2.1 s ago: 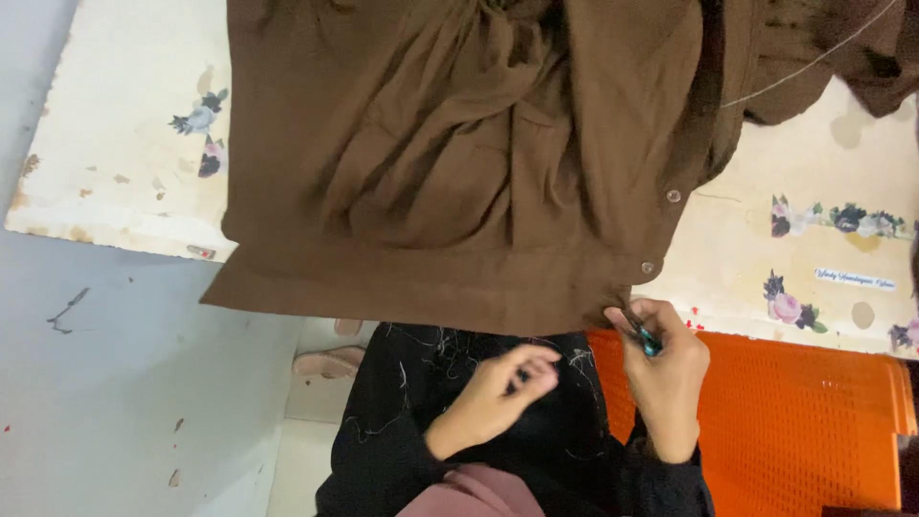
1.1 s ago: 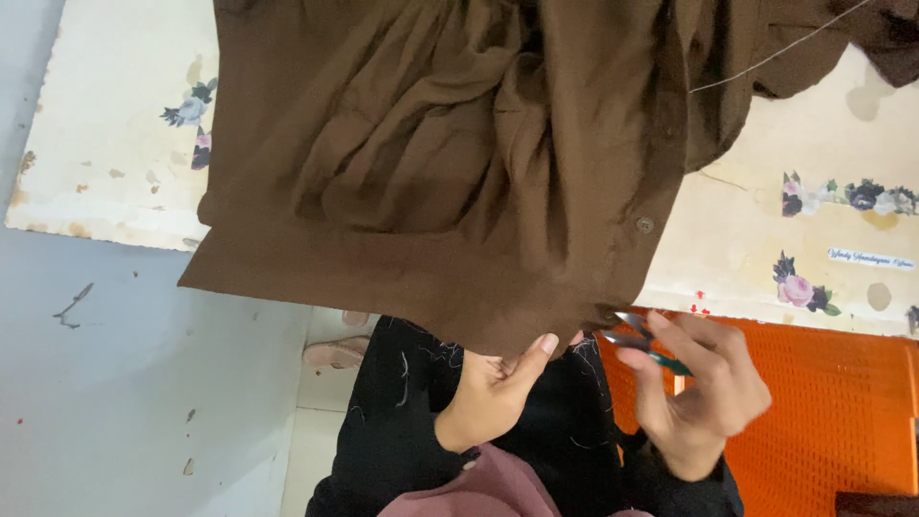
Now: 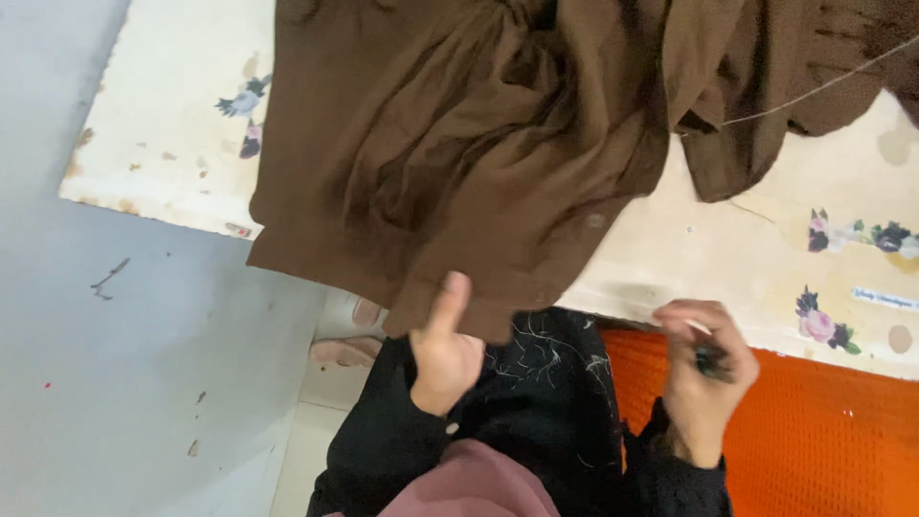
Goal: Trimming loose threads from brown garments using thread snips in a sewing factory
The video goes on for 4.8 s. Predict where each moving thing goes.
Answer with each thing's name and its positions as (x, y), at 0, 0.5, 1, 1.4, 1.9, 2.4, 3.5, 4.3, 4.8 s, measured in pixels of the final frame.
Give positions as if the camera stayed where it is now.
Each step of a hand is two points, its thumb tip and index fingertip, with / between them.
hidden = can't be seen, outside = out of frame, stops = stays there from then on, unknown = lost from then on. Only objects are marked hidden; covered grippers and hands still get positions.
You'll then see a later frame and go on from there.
teal and black thread snips: (709, 359) (786, 364) (649, 362) (572, 370) (666, 360) (708, 388) (604, 372) (655, 349) (747, 351)
brown button-up shirt: (467, 151) (509, 163) (511, 170) (480, 159) (512, 150) (539, 180) (548, 182) (542, 184) (533, 181)
left hand: (463, 309)/(459, 265) (462, 274)/(446, 235) (530, 344)/(541, 333) (480, 316)/(469, 281) (420, 281)/(414, 241) (437, 341)/(406, 277) (469, 377)/(472, 301) (405, 375)/(430, 375) (380, 325)/(377, 343)
right hand: (666, 324)/(658, 318) (734, 310)/(764, 294) (602, 321)/(610, 284) (532, 380)/(583, 309) (664, 336)/(649, 312) (665, 385)/(692, 323) (566, 379)/(580, 345) (619, 353)/(652, 317) (750, 361)/(709, 305)

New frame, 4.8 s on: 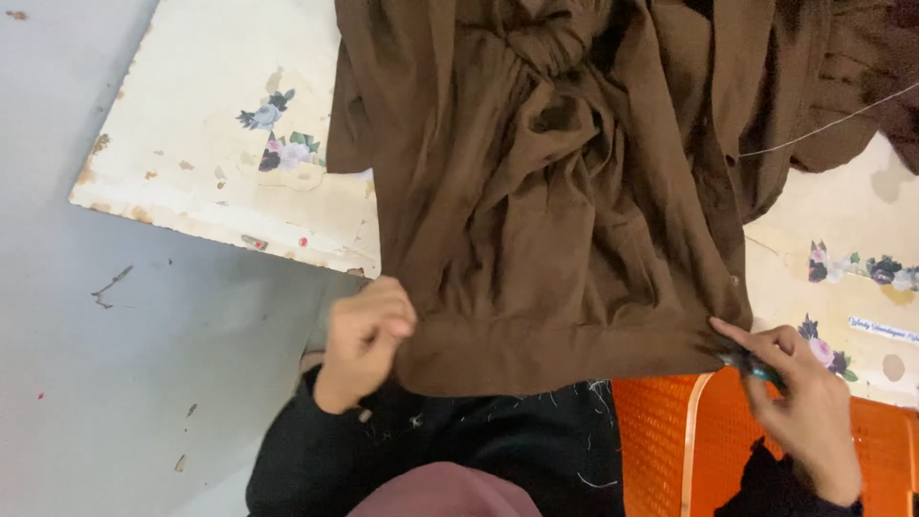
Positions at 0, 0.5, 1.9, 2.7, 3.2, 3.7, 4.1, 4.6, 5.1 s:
teal and black thread snips: (752, 366) (843, 304) (793, 279) (683, 389) (917, 342) outside outside outside (887, 406)
brown button-up shirt: (553, 194) (547, 166) (539, 133) (617, 149) (652, 251) (614, 214) (576, 211) (519, 147) (452, 182)
left hand: (408, 332)/(397, 350) (326, 193)/(346, 207) (392, 261)/(401, 221) (629, 327)/(643, 311) unknown
right hand: (755, 376)/(716, 320) (810, 306)/(798, 320) (783, 259)/(779, 277) (644, 322)/(657, 309) (865, 291)/outside outside outside outside (800, 363)/(826, 319)

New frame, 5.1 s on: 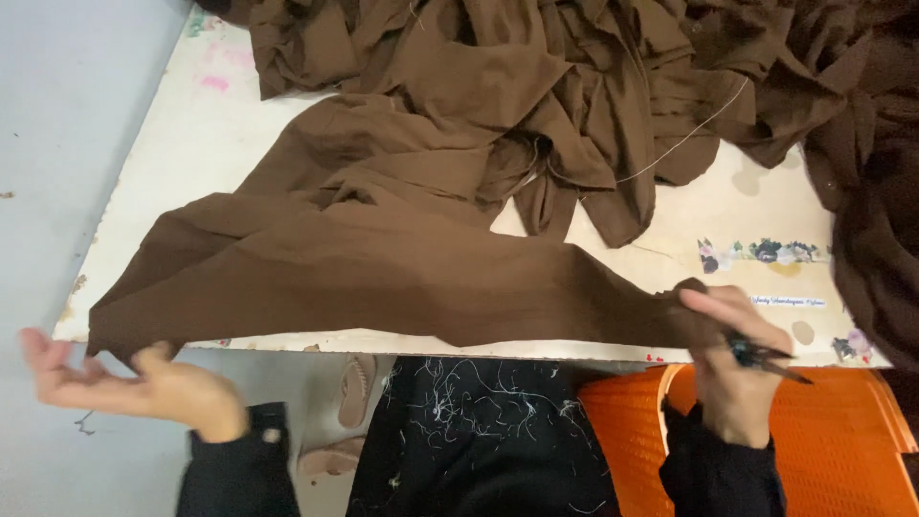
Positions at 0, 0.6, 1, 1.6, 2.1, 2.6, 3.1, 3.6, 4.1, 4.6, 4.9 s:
teal and black thread snips: (758, 358) (686, 407) (774, 397) (610, 374) (620, 384) (619, 380) (659, 410) (719, 390) outside (892, 414) (869, 388)
brown button-up shirt: (381, 251) (350, 252) (354, 258) (352, 258) (349, 256) (348, 255) (349, 257) (339, 254) (378, 279) (449, 285) (433, 279)
left hand: (164, 356)/(84, 341) (608, 398)/(608, 344) (569, 383)/(578, 366) (575, 395)/(553, 418) (574, 392)/(559, 417) (571, 389)/(559, 408) (613, 422)/(571, 414) (561, 383)/(523, 392) (493, 277)/(535, 255) (347, 162)/(387, 117) (428, 216)/(428, 190)
right hand: (692, 339)/(693, 297) (613, 386)/(634, 320) (766, 389)/(713, 377) (644, 394)/(637, 366) (640, 399)/(634, 372) (640, 393)/(632, 369) (628, 378)/(621, 382) (668, 358)/(658, 362) outside/(881, 419) outside/(900, 426) (832, 332)/(867, 336)

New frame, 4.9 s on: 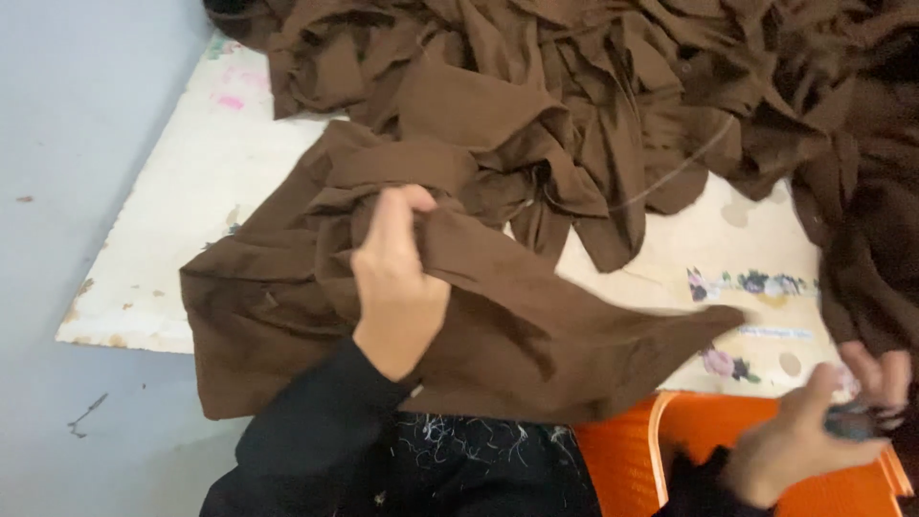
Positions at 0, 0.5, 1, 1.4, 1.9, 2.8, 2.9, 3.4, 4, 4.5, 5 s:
teal and black thread snips: (856, 421) (555, 331) (823, 418) (849, 400) (835, 393) (595, 352) (582, 355) (700, 400) (555, 374) stops
brown button-up shirt: (431, 294) (371, 293) (481, 254) (470, 299) (438, 295) (389, 280) (395, 280) (375, 267) (377, 276) stops
left hand: (429, 234)/(430, 210) (426, 184)/(469, 158) (348, 27)/(410, 6) (329, 190)/(357, 162) (313, 210)/(312, 208) (449, 317)/(424, 325) (451, 319)/(428, 333) (424, 295)/(417, 316) (433, 301)/(424, 320) stops
right hand: (820, 364)/(853, 369) (546, 310)/(531, 296) (766, 379)/(760, 380) (803, 362)/(792, 385) (763, 347)/(763, 343) (554, 363)/(530, 293) (527, 344)/(516, 323) (633, 363)/(620, 387) (527, 391)/(557, 365) stops

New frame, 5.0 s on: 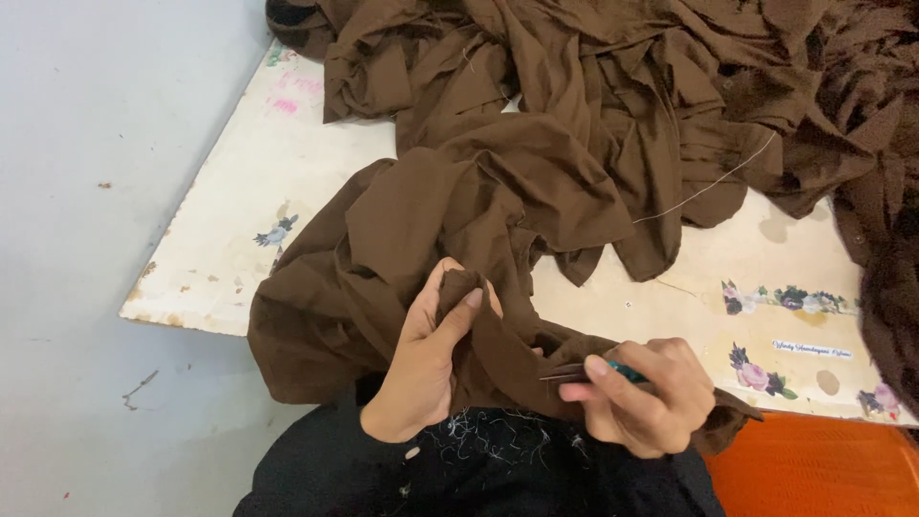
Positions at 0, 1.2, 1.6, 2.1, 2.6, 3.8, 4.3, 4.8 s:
teal and black thread snips: (590, 372) (721, 338) (665, 346) (852, 408) (680, 405) (611, 383) (607, 382) (600, 376)
brown button-up shirt: (424, 266) (436, 272) (442, 259) (501, 306) (439, 268) stops
left hand: (480, 291)/(472, 308) (514, 331)/(513, 341) (548, 368)/(526, 344) (379, 224)/(435, 218) (527, 350)/(549, 273) (540, 370)/(496, 388) (540, 367)/(494, 385) (544, 371)/(503, 389)
right hand: (569, 385)/(597, 364) (681, 306)/(676, 282) (599, 328)/(599, 335) (772, 360)/(756, 360) (635, 381)/(621, 370) (587, 387)/(605, 366) (587, 380)/(595, 374) (582, 378)/(592, 371)

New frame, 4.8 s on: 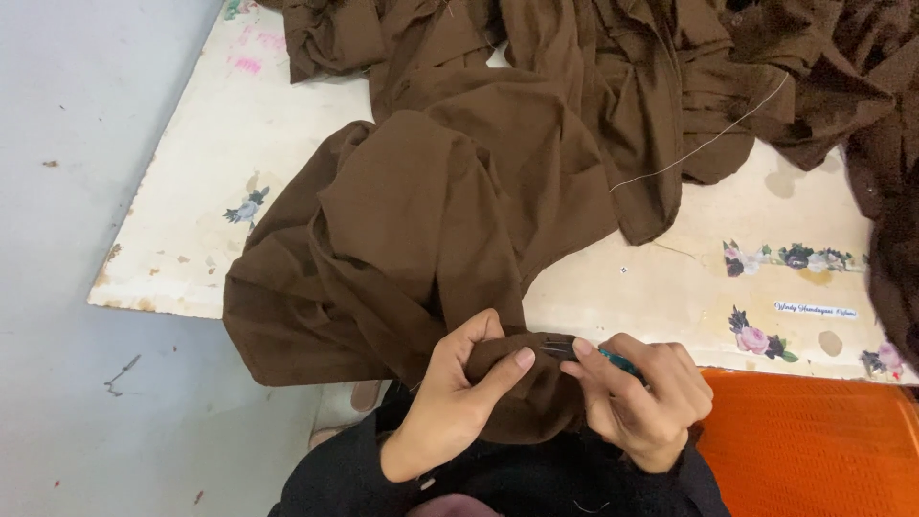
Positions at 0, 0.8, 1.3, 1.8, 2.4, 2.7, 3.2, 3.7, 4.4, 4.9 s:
teal and black thread snips: (590, 352) (605, 386) (673, 374) (586, 383) (591, 373) (618, 366) (810, 361) (719, 328) (774, 415) (630, 375)
brown button-up shirt: (419, 241) (422, 238) (418, 239) (422, 238) (418, 238) (420, 243) (423, 262) (421, 254) (427, 256) (409, 266)
left hand: (530, 350)/(486, 371) (488, 308)/(493, 339) (477, 291)/(492, 311) (483, 297)/(501, 314) (482, 307)/(501, 321) (529, 329)/(510, 326) (469, 308)/(448, 304) (523, 335)/(503, 350) (426, 306)/(429, 285) (428, 322)/(438, 355)
right hand: (571, 354)/(581, 347) (585, 387)/(609, 360) (624, 358)/(623, 334) (564, 393)/(591, 370) (579, 379)/(588, 364) (571, 356)/(575, 366) (762, 337)/(747, 341) (651, 313)/(667, 258) (761, 345)/(716, 378) (579, 337)/(620, 322)

